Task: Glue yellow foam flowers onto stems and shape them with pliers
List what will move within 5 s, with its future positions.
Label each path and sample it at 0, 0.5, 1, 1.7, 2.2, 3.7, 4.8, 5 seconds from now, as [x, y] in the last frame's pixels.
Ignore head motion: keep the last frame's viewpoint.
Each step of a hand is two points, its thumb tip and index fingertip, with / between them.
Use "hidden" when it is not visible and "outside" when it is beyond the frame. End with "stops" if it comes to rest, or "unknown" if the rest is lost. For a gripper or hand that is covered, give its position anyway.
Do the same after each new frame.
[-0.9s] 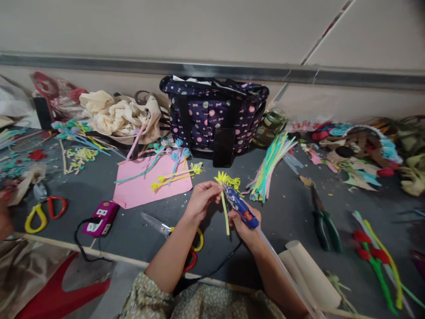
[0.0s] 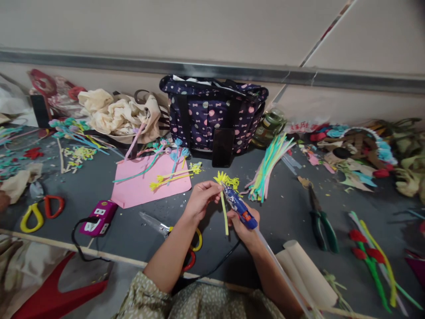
blue hot glue gun: [240, 209] [240, 209] [239, 209] [239, 207] [252, 199] [235, 171] [248, 175] [246, 178]
yellow foam flower on stem: [222, 192] [222, 192] [222, 192] [222, 190] [216, 186] [204, 180] [211, 183] [214, 185]
left hand: [223, 187]/[221, 190] [223, 187]/[221, 190] [223, 187]/[221, 189] [221, 187]/[221, 188] [216, 182]/[214, 184] [204, 175]/[204, 178] [212, 179]/[211, 182] [215, 181]/[214, 182]
right hand: [226, 212]/[228, 210] [227, 212]/[228, 210] [226, 212]/[229, 210] [226, 211]/[229, 212] [238, 200]/[239, 201] [232, 179]/[236, 176] [233, 182]/[236, 180] [229, 183]/[234, 183]

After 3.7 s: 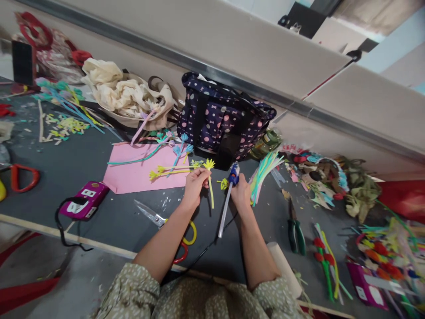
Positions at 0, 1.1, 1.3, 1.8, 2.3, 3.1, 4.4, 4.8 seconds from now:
blue hot glue gun: [234, 175] [248, 179] [248, 181] [244, 183] [241, 184] [256, 185] [251, 185] [249, 186]
yellow foam flower on stem: [210, 176] [215, 180] [218, 183] [219, 185] [222, 187] [220, 191] stops
left hand: [211, 172]/[210, 175] [217, 177]/[216, 180] [220, 179]/[218, 181] [221, 181]/[218, 181] [225, 184]/[221, 185] [224, 188]/[221, 190] stops
right hand: [230, 181]/[233, 179] [233, 183]/[236, 183] [232, 184]/[235, 184] [228, 186]/[231, 186] [227, 186]/[230, 187] [240, 184]/[244, 185] [235, 185]/[238, 183] [234, 185]/[237, 183]

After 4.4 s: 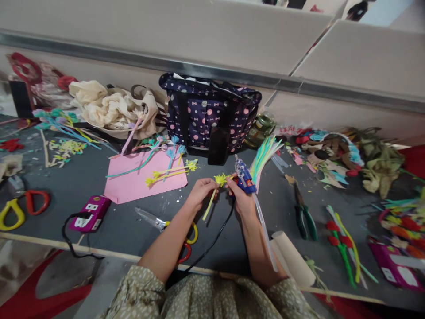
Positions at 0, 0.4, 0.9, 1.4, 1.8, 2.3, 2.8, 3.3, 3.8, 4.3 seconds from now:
blue hot glue gun: [244, 177] [242, 178] [236, 179] [229, 182] [238, 181] [238, 180] [237, 180] [235, 180] [235, 179] [240, 180]
right hand: [229, 179]/[232, 176] [227, 179]/[231, 177] [223, 181]/[226, 179] [219, 183]/[222, 180] [226, 181]/[229, 179] [229, 179]/[231, 178] [229, 181]/[229, 179] [228, 181]/[229, 178] [228, 182]/[228, 179] [230, 179]/[232, 177]

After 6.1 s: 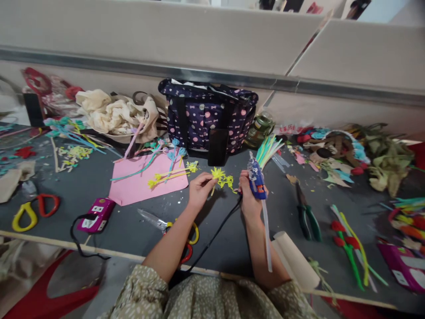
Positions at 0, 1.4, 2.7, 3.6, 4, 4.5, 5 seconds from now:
blue hot glue gun: [256, 179] [225, 178] [177, 194] [115, 210] [112, 211] [114, 208] [111, 213]
yellow foam flower on stem: [216, 179] [184, 168] [149, 199] [68, 230] [95, 219] [109, 219] [116, 211]
left hand: [218, 181]/[216, 182] [184, 165]/[186, 167] [165, 203]/[166, 197] [92, 226]/[93, 222] [112, 221]/[111, 218] [124, 223]/[118, 224] [129, 215]/[123, 214]
right hand: [242, 177]/[242, 175] [221, 187]/[223, 174] [184, 199]/[184, 179] [116, 202]/[118, 201] [132, 216]/[130, 209] [133, 222]/[123, 221] [151, 219]/[140, 217]

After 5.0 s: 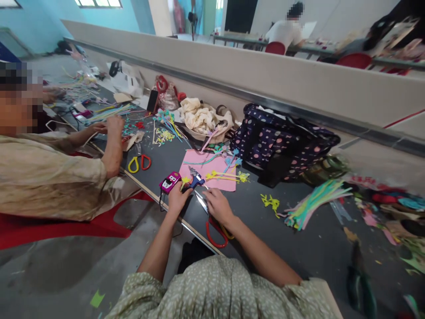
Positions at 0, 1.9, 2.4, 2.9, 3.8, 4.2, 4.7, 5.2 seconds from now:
yellow foam flower on stem: [185, 183] [220, 172] [270, 185] [290, 200] [292, 204] [262, 203] [217, 183] [220, 183]
left hand: [192, 189]/[188, 187] [220, 174]/[223, 172] [271, 189]/[272, 190] [292, 207]/[291, 209] [275, 202]/[273, 201] [237, 188]/[235, 186] [208, 187]/[205, 184] [212, 188]/[210, 185]

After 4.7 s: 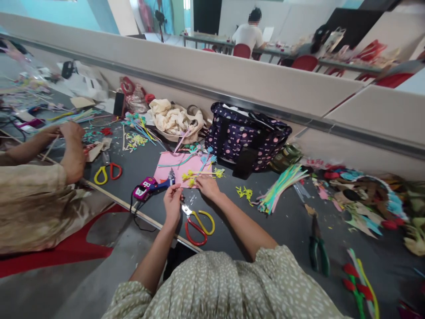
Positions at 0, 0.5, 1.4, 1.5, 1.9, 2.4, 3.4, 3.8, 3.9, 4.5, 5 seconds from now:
yellow foam flower on stem: [195, 174] [194, 174] [226, 181] [228, 181] [240, 181] [244, 183] [236, 162] [230, 169] [237, 168] [251, 168] [252, 170]
green-handled pliers: [317, 245] [317, 245] [317, 245] [317, 245] [324, 238] [360, 240] [302, 195] [290, 200] [289, 203] [281, 212] [281, 221]
left hand: [182, 189]/[180, 186] [187, 189]/[185, 187] [226, 180]/[224, 176] [228, 180]/[226, 177] [236, 181]/[235, 177] [238, 180]/[238, 178] [238, 167]/[234, 158] [232, 171]/[228, 163] [238, 171]/[234, 161] [250, 172]/[247, 159] [246, 171]/[244, 160]
right hand: [198, 183]/[197, 184] [205, 172]/[204, 173] [264, 200]/[262, 195] [289, 213]/[290, 208] [312, 243]/[326, 239] [358, 244]/[346, 234] [299, 188]/[294, 178] [289, 188]/[278, 180] [286, 192]/[275, 180] [277, 212]/[260, 205] [278, 222]/[258, 215]

